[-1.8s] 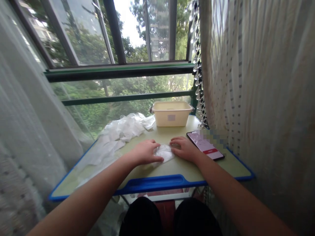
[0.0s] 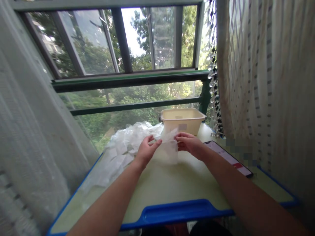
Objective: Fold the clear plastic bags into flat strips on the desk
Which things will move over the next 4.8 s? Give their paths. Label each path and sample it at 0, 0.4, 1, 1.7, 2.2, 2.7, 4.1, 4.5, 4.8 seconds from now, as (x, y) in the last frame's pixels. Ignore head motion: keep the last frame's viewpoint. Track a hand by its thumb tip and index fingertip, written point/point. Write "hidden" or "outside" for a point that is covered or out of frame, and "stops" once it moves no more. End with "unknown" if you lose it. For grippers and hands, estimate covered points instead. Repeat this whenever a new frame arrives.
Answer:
clear plastic bag: (168, 145) (169, 148) (171, 147) (174, 143) (170, 146) (171, 144) (176, 143) (175, 148) (173, 157)
left hand: (161, 139)/(155, 135) (164, 143)/(165, 142) (166, 144)/(167, 140) (168, 147)/(167, 146) (163, 144)/(163, 140) (163, 147)/(163, 150) (168, 150)/(169, 143) (168, 149)/(169, 147) (170, 155)/(172, 154)
right hand: (176, 139)/(175, 138) (178, 143)/(177, 140) (176, 141)/(172, 139) (179, 138)/(177, 135) (173, 148)/(168, 145) (174, 145)/(170, 141) (186, 136)/(183, 131) (180, 142)/(178, 134) (176, 158)/(172, 149)

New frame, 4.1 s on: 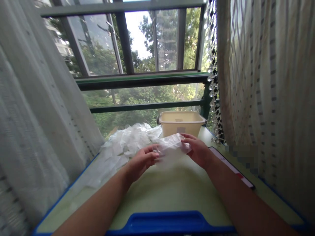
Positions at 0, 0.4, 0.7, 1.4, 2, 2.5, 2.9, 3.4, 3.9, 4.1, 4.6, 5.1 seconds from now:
clear plastic bag: (171, 148) (169, 152) (167, 162) (161, 168) (163, 169) (163, 165) (163, 166) (162, 164) (160, 166) (159, 165) (157, 168) (160, 169)
left hand: (161, 155)/(164, 147) (162, 153)/(164, 152) (164, 160)/(166, 160) (156, 181)/(161, 170) (157, 169)/(158, 166) (155, 162)/(157, 164) (155, 161)/(155, 164) (152, 162)/(153, 163) (153, 161)/(154, 163) (152, 161)/(154, 161) (150, 161)/(152, 161) (157, 180)/(161, 162)
right hand: (182, 141)/(180, 135) (175, 147)/(174, 139) (170, 163)/(167, 154) (169, 172)/(166, 170) (167, 165)/(168, 166) (170, 160)/(170, 163) (170, 159)/(170, 161) (168, 155)/(169, 153) (167, 166)/(166, 163) (166, 162)/(163, 159) (166, 169)/(162, 165) (165, 169)/(161, 163)

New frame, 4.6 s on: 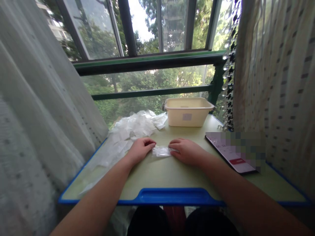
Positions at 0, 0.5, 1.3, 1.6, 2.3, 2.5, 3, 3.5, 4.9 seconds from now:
clear plastic bag: (163, 151) (165, 152) (163, 150) (164, 151) (167, 146) (168, 146) (168, 150) (172, 155) (173, 145)
left hand: (156, 145)/(157, 145) (164, 161)/(167, 146) (154, 148)/(159, 141) (157, 146)/(156, 148) (161, 144)/(157, 137) (159, 141)/(158, 137) (162, 144)/(159, 141) (163, 143)/(162, 142) (159, 140)/(158, 141)
right hand: (172, 152)/(168, 149) (171, 152)/(166, 147) (174, 150)/(169, 150) (174, 150)/(169, 145) (175, 142)/(172, 140) (175, 143)/(173, 142) (174, 145)/(176, 147) (174, 153)/(172, 152) (177, 144)/(176, 145)

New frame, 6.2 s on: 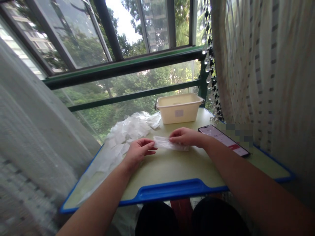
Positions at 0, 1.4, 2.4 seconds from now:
clear plastic bag: (168, 144) (160, 136) (164, 142)
left hand: (155, 143)/(154, 143) (147, 139)/(143, 139) (152, 146)/(147, 143)
right hand: (170, 140)/(169, 141) (175, 134)/(176, 132) (180, 137)/(177, 130)

